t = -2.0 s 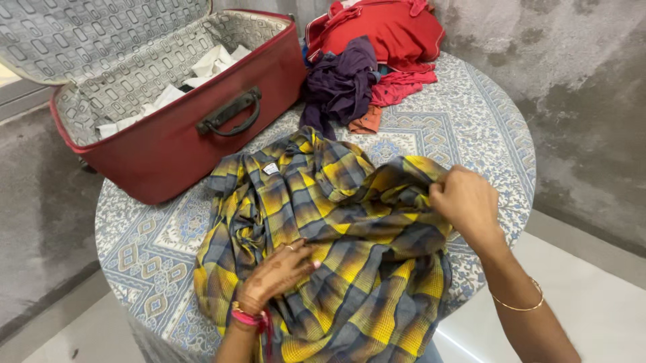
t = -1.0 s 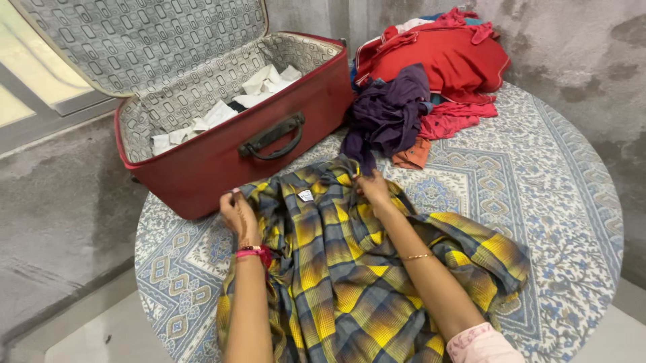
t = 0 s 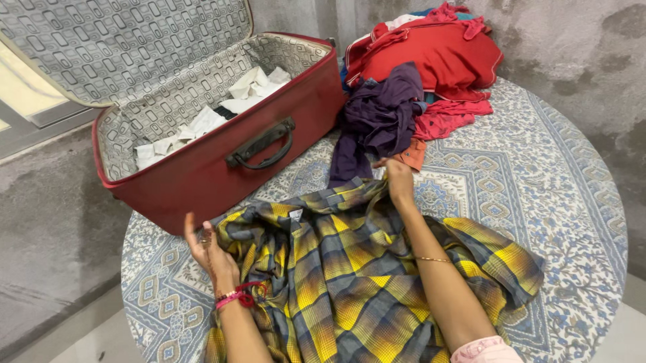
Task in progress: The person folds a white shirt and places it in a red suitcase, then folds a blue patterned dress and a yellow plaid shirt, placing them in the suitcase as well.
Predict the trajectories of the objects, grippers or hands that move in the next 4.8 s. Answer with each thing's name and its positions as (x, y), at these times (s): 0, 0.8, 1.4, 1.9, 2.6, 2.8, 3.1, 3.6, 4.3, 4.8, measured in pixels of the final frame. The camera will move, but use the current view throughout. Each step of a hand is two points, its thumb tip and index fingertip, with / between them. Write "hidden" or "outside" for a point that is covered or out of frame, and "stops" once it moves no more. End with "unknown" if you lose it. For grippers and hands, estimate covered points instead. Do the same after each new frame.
yellow and grey plaid shirt: (348, 282) (350, 279) (351, 274) (354, 268) (351, 281) (351, 285) (359, 293) (373, 324) (384, 350) (382, 324)
left hand: (206, 222)/(192, 215) (230, 223)/(217, 214) (221, 232)/(223, 204) (240, 219)/(228, 214) (224, 219)/(219, 207) (284, 228)/(270, 201) (330, 213)/(321, 188) (371, 239)/(356, 203) (363, 232)/(366, 216) (272, 229)/(283, 206)
right hand: (392, 162)/(380, 162) (362, 181)/(363, 180) (367, 170)/(362, 156) (378, 154)/(375, 141) (379, 168)/(373, 156) (373, 175)/(367, 166) (394, 177)/(382, 168) (414, 199)/(405, 189) (398, 246)/(404, 209) (416, 197)/(419, 191)

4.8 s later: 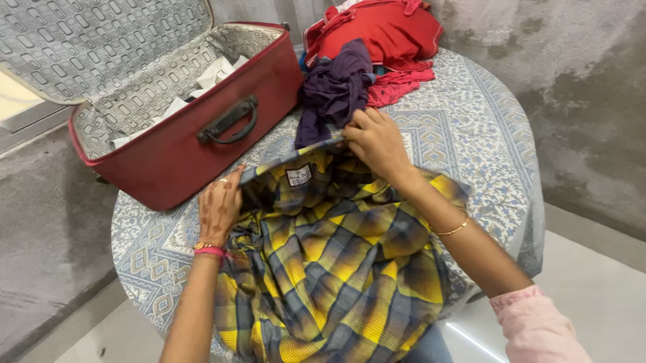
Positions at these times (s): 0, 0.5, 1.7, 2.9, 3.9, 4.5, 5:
yellow and grey plaid shirt: (333, 252) (316, 244) (335, 241) (335, 245) (334, 249) (336, 245) (336, 240)
left hand: (238, 186)/(245, 166) (197, 194)/(199, 185) (292, 164)/(286, 159) (298, 173)/(301, 174) stops
right hand: (350, 143)/(350, 136) (352, 146)/(342, 143) (310, 157)/(305, 157) (307, 175)/(303, 166) (310, 172)/(308, 164) stops

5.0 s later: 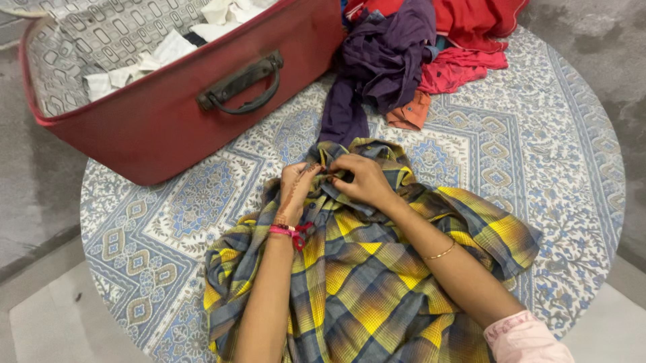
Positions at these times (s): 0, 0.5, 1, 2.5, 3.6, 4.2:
left hand: (318, 165)/(321, 172) (315, 166)/(320, 172) (331, 175)/(324, 177) (329, 168)/(320, 166) (326, 162)/(320, 155) (323, 165)/(310, 159)

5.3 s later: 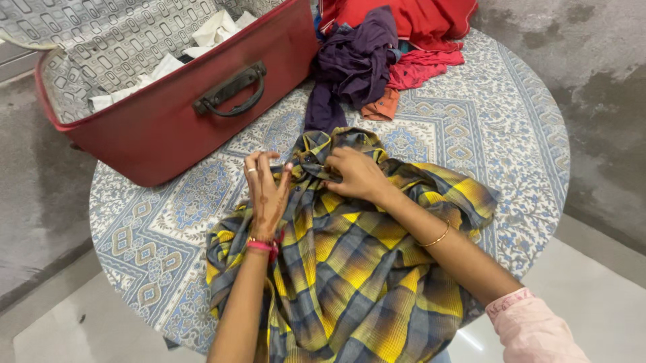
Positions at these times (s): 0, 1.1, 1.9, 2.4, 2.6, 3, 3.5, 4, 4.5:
left hand: (292, 165)/(275, 154) (325, 193)/(321, 191) (314, 188)/(314, 188) (321, 191)/(320, 187) (315, 188)/(315, 186) (309, 188)/(308, 185) (311, 188)/(309, 185) (310, 178)/(308, 176) (302, 231)/(297, 218)
right hand: (327, 184)/(330, 169) (332, 175)/(327, 180) (326, 184)/(322, 187) (321, 196)/(324, 193) (320, 195)/(324, 189) (316, 197)/(321, 188) (320, 196)/(324, 189) (327, 184)/(328, 180) (358, 202)/(358, 185)

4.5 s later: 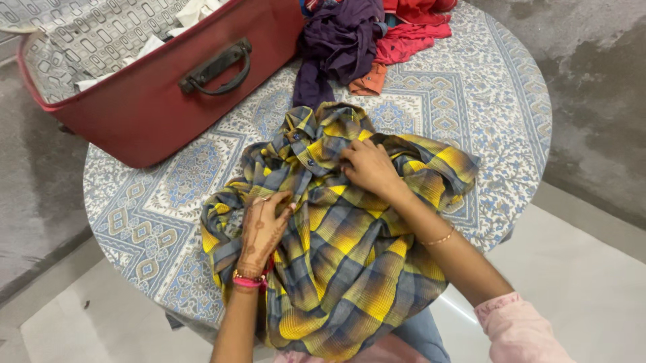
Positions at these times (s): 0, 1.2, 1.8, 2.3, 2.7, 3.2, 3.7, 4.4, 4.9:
left hand: (293, 203)/(287, 191) (306, 213)/(302, 202) (320, 219)/(306, 202) (323, 214)/(308, 202) (319, 213)/(304, 204) (320, 212)/(317, 205) (312, 209)/(308, 206) (257, 175)/(261, 169) (246, 173)/(244, 170)
right hand: (346, 174)/(346, 158) (353, 224)/(342, 213) (345, 202)/(340, 203) (336, 212)/(334, 203) (338, 207)/(333, 205) (326, 220)/(327, 206) (322, 217)/(324, 204) (353, 145)/(347, 137) (351, 136)/(353, 125)

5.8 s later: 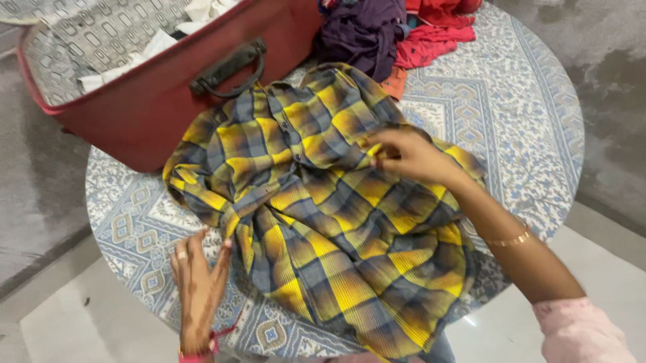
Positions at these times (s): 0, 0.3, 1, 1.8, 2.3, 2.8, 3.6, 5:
yellow and grey plaid shirt: (328, 202) (328, 202) (331, 228) (325, 227) (326, 220) (327, 220) (329, 217) (326, 207)
left hand: (232, 242)/(204, 224) (284, 271)/(264, 276) (228, 280)/(206, 272) (299, 331)/(301, 311) (255, 298)/(252, 289) (335, 253)/(343, 249) (327, 205)/(323, 200) (323, 197)/(322, 194)
right hand: (376, 164)/(366, 147) (383, 282)/(362, 244) (345, 357)/(328, 347) (347, 188)/(342, 182) (346, 193)/(345, 186) (345, 193)/(344, 184) (339, 199)/(335, 196) (334, 199)/(331, 190)

